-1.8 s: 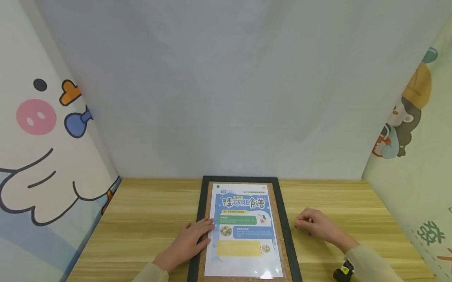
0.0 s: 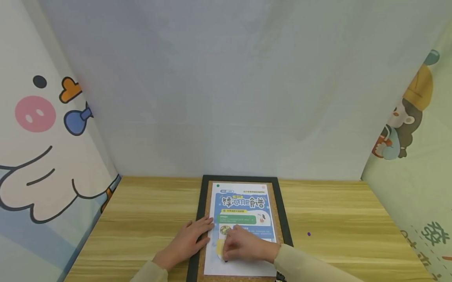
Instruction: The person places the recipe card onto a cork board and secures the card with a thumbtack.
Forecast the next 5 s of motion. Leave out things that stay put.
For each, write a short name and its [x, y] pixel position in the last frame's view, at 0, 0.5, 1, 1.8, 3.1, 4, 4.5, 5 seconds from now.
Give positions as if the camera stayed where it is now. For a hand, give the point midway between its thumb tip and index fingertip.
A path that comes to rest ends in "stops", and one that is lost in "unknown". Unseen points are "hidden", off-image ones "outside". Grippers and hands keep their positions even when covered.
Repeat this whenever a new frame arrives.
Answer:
blue thumbtack: [225, 261] [219, 272] [218, 272] [216, 269] [215, 267] [213, 269] stops
right hand: [221, 250] [215, 261] [214, 261] [211, 258] [211, 255] [209, 257] stops

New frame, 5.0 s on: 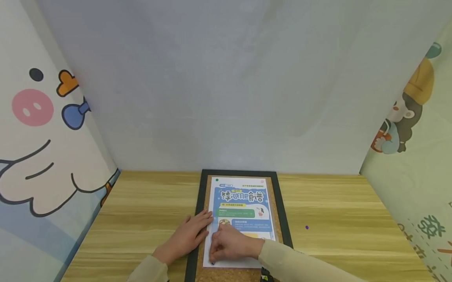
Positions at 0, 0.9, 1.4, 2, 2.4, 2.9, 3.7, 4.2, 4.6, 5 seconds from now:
right hand: [209, 253] [206, 248] [208, 249] [207, 250] [207, 248] [208, 248] [206, 250] [207, 251] [210, 250] [220, 242]

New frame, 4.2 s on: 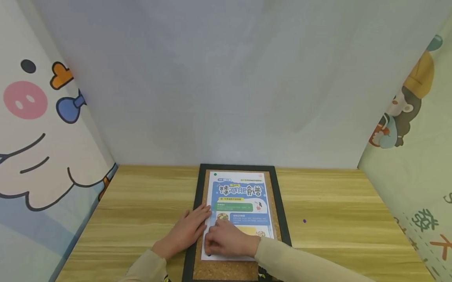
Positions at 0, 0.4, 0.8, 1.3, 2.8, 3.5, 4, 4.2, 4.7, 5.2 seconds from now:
purple thumbtack: [304, 221] [304, 221] [304, 221] [304, 221] hidden hidden [304, 225] [301, 227] [293, 234] [278, 245]
right hand: [206, 245] [208, 244] [219, 236] [255, 213] [297, 215] [297, 215] [296, 218] [293, 221] [285, 227] [274, 238]

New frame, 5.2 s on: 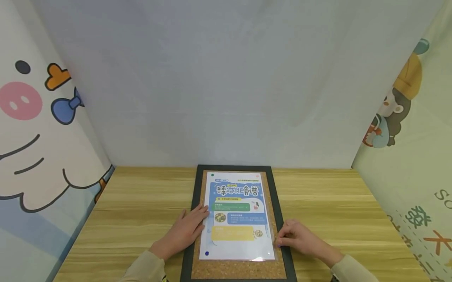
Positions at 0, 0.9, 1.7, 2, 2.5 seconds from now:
purple thumbtack: [275, 244] [268, 252] [268, 254] hidden hidden
right hand: [271, 237] [261, 244] stops

